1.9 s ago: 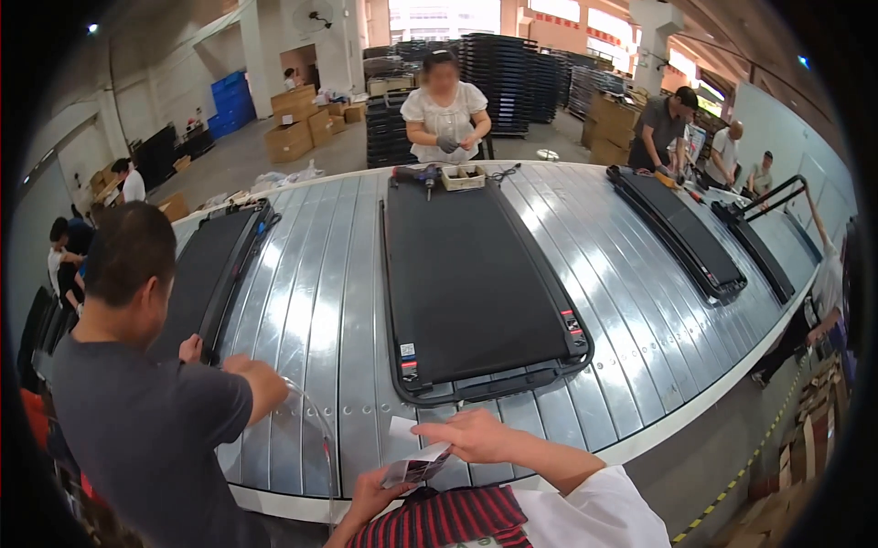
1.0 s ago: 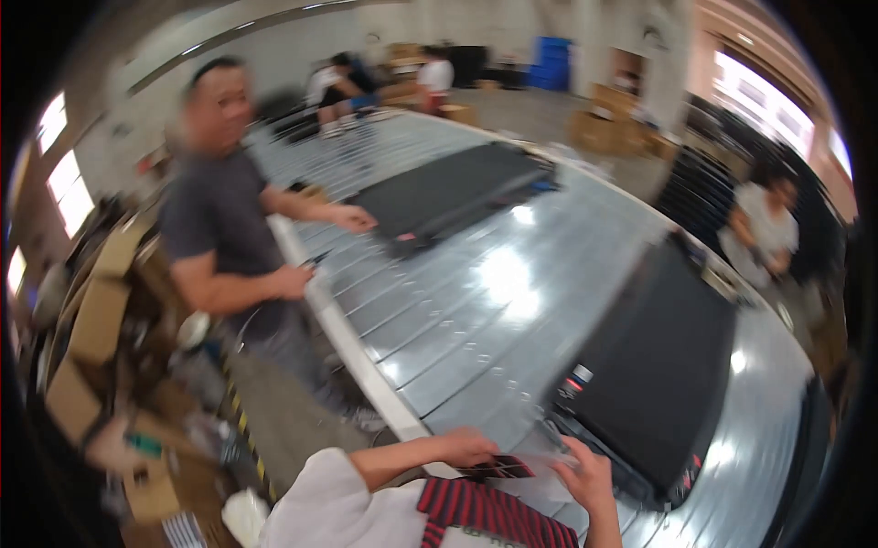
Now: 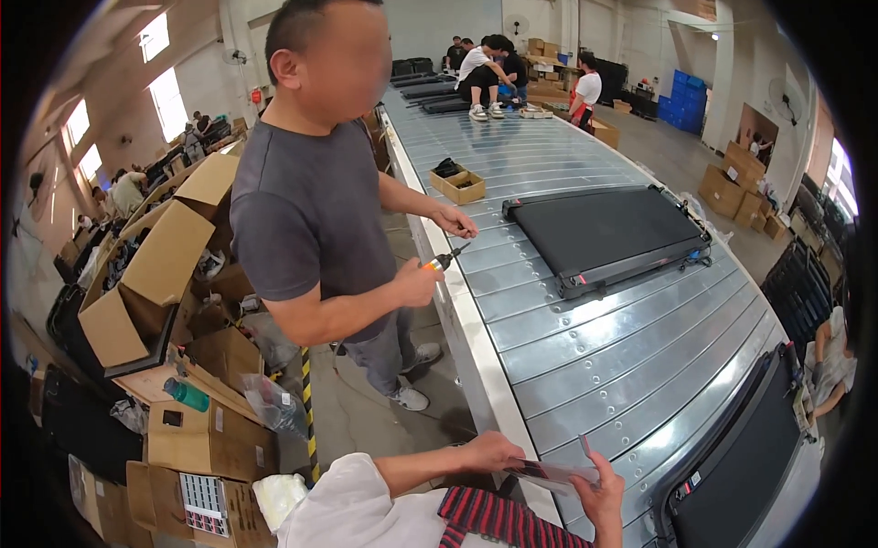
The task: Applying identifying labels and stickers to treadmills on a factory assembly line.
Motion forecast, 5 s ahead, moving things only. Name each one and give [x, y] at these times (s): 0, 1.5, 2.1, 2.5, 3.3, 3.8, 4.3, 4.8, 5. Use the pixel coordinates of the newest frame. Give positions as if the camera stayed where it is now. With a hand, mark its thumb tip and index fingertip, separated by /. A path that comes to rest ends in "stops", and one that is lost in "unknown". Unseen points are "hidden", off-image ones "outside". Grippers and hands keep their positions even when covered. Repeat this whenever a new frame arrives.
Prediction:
white sticker backing sheets with labels: [549, 474] [523, 341] [541, 341] [541, 347] [535, 300] [531, 296] [556, 286] stops
red and black warning sticker: [586, 445] [550, 262] [563, 263] [563, 266] [589, 266] [593, 251] stops
left hand: [520, 465]/[519, 461] [505, 342]/[512, 342] [524, 340]/[526, 342] [517, 347]/[522, 347] [522, 284]/[529, 288] [537, 284]/[537, 287] [560, 275]/[562, 277] stops
right hand: [572, 480]/[590, 454] [540, 342]/[553, 324] [558, 339]/[575, 322] [558, 341]/[573, 320] [595, 324]/[597, 328] [593, 302]/[590, 305] [595, 288]/[594, 291] stops

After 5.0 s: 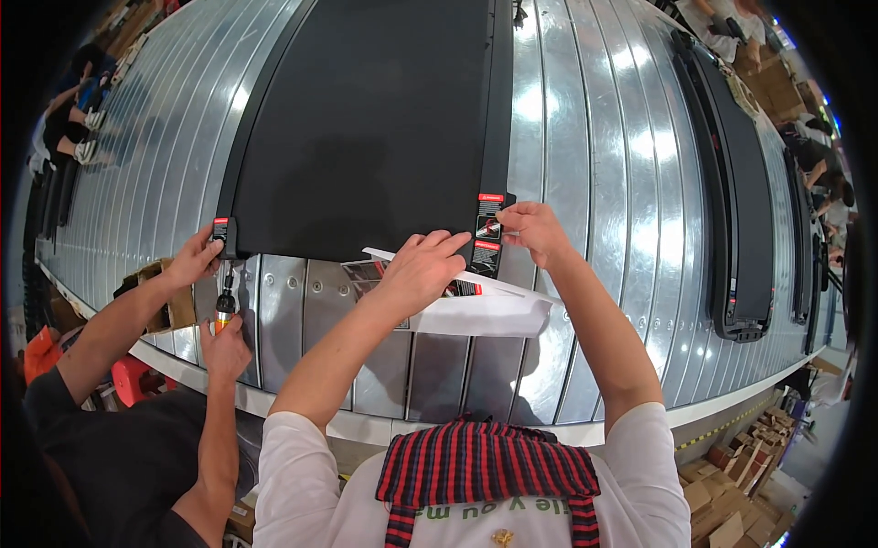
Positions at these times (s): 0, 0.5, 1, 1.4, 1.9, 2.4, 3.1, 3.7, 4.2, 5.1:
white sticker backing sheets with labels: [469, 301] [469, 300] [467, 294] [469, 303] [465, 296] [459, 305] [456, 302] [544, 447] [563, 464] [515, 483]
left hand: [450, 274]/[447, 272] [450, 274]/[453, 270] [454, 269]/[458, 265] [456, 278]/[459, 270] [453, 270]/[457, 261] [445, 277]/[450, 263] [446, 276]/[447, 264] [486, 454]/[494, 447] [514, 480]/[516, 476] [489, 495]/[488, 489]
right hand: [500, 215]/[499, 217] [501, 215]/[500, 218] [499, 213]/[497, 215] [495, 220]/[496, 223] [495, 212]/[496, 216] [473, 221]/[489, 211] [468, 201]/[486, 212] [563, 337]/[569, 345] [559, 326]/[568, 336] [539, 352]/[547, 361]

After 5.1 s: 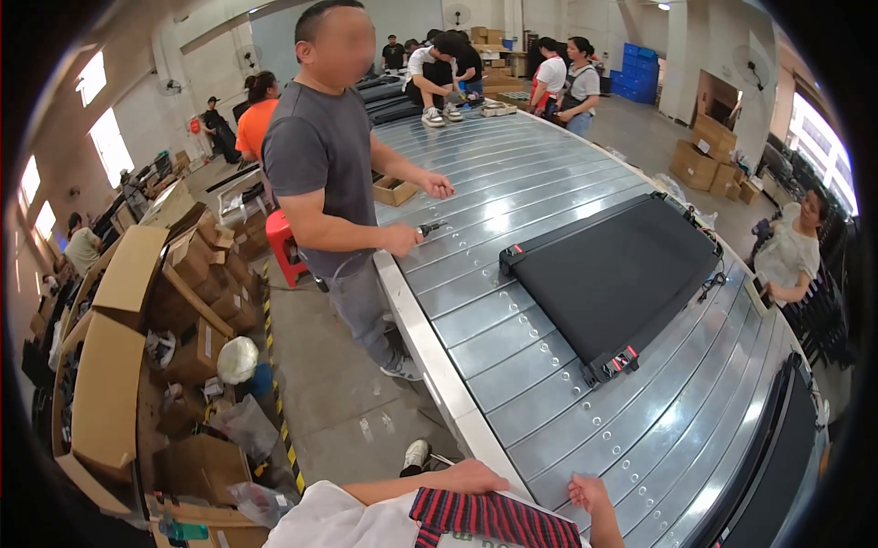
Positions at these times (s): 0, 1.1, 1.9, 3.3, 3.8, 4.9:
white sticker backing sheets with labels: [519, 499] [443, 431] [510, 446] [528, 291] [528, 275] [512, 258]
left hand: [492, 492]/[497, 487] [416, 398]/[427, 400] [468, 399]/[476, 399] [508, 285]/[516, 290] [498, 282]/[506, 285] [492, 271]/[499, 274]
right hand: [575, 476]/[573, 489] [560, 457]/[546, 469] [553, 457]/[544, 464] [529, 333]/[535, 333] [547, 319]/[548, 320] [500, 302]/[508, 295]

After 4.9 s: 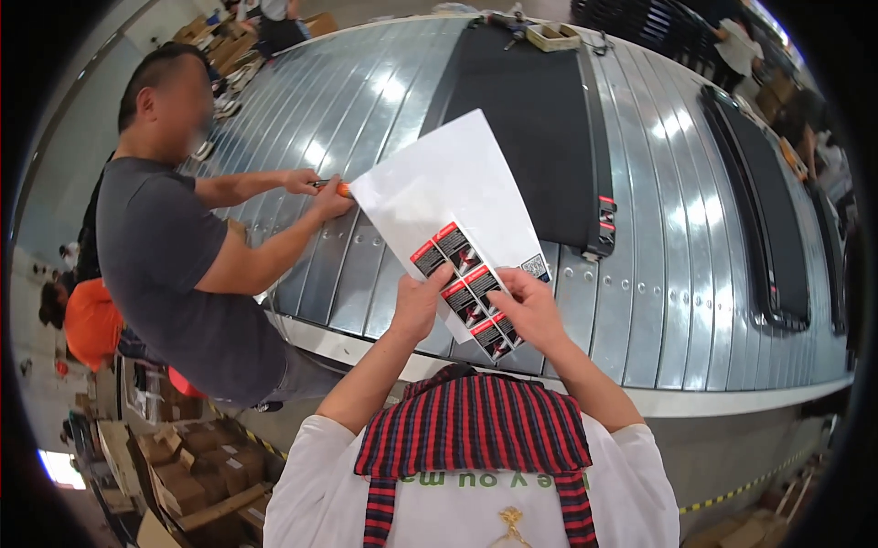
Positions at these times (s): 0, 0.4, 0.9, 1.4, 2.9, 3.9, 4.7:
white sticker backing sheets with labels: [453, 230] [474, 229] [463, 222] [456, 224] [419, 212] [440, 185] [443, 195]
blue and white QR code sticker: [536, 270] [536, 270] [536, 270] [535, 279] [445, 281] [329, 224] [359, 193]
left hand: [446, 267]/[451, 258] [449, 267]/[461, 262] [454, 264]/[469, 255] [446, 263]/[452, 249] [441, 283]/[447, 275] [431, 235]/[439, 237] [412, 236]/[420, 237]
right hand: [493, 295]/[490, 277] [471, 309]/[476, 278] [481, 308]/[481, 288] [546, 271]/[553, 258] [467, 279]/[466, 269] [411, 265]/[409, 257] [419, 238]/[420, 235]

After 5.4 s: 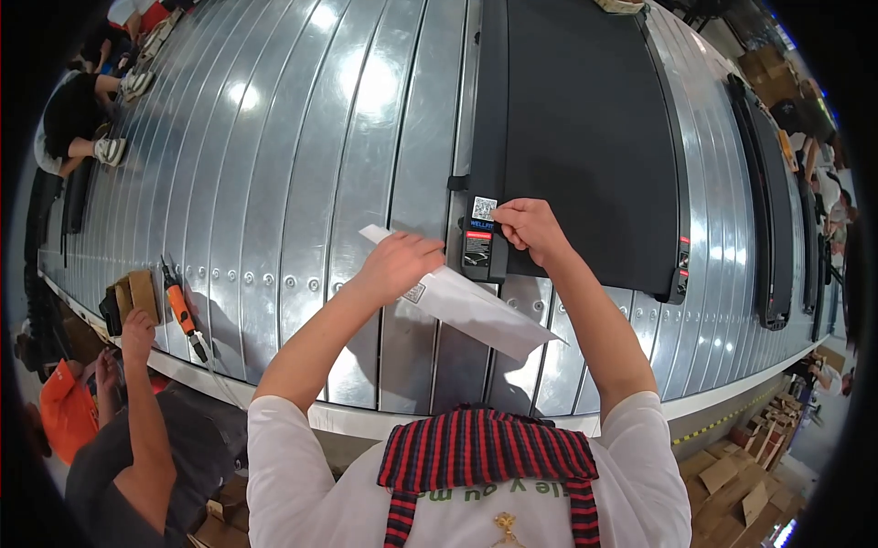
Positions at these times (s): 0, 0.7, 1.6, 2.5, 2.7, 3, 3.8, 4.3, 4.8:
white sticker backing sheets with labels: [464, 301] [472, 301] [472, 312] [471, 359] [498, 402] [501, 326] [390, 429] [376, 397] [364, 394]
left hand: [427, 267]/[433, 263] [438, 259]/[444, 252] [453, 250]/[457, 246] [378, 377]/[388, 372] [399, 429]/[401, 420] [429, 473]/[426, 450] [391, 474]/[391, 449] [394, 430]/[403, 407] [367, 437]/[396, 399]
right hand: [496, 214]/[495, 218] [490, 211]/[489, 216] [489, 212]/[489, 216] [491, 238]/[495, 202] [535, 244]/[547, 201] [538, 299]/[537, 270] [497, 429]/[486, 417] [396, 425]/[393, 409] [404, 400]/[409, 393]

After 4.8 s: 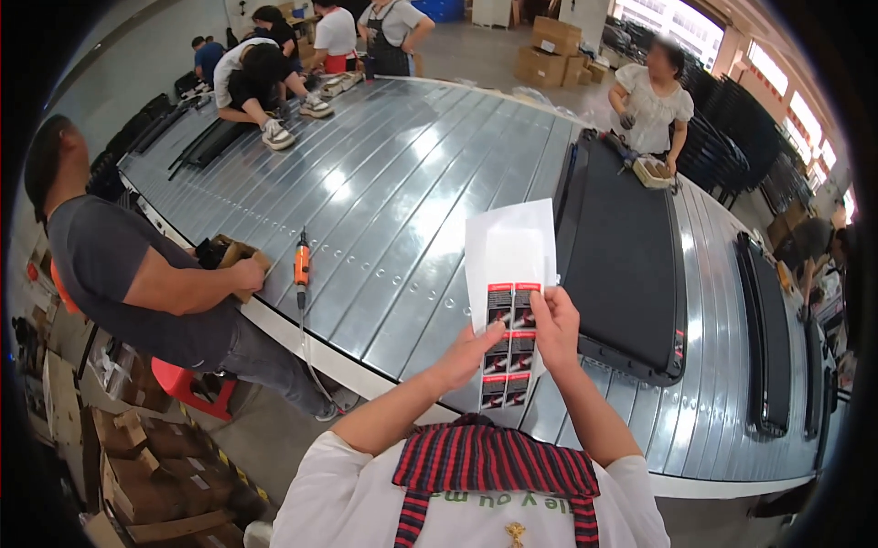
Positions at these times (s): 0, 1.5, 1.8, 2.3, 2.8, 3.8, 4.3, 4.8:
white sticker backing sheets with labels: [510, 295] [566, 363] [577, 373] [536, 339] [511, 346] [520, 341] [540, 345] [518, 356]
left hand: [501, 322]/[516, 318] [561, 329]/[553, 333] [549, 351]/[543, 355] [529, 325]/[524, 330] [534, 331]/[528, 338] [500, 309]/[505, 315] [520, 339]/[519, 330] [509, 329]/[506, 331]
right hand: [534, 296]/[533, 301] [590, 307]/[590, 303] [576, 324]/[580, 318] [543, 342]/[542, 336] [542, 346]/[538, 345] [570, 321]/[562, 324] [543, 341]/[541, 329] [574, 330]/[578, 312]

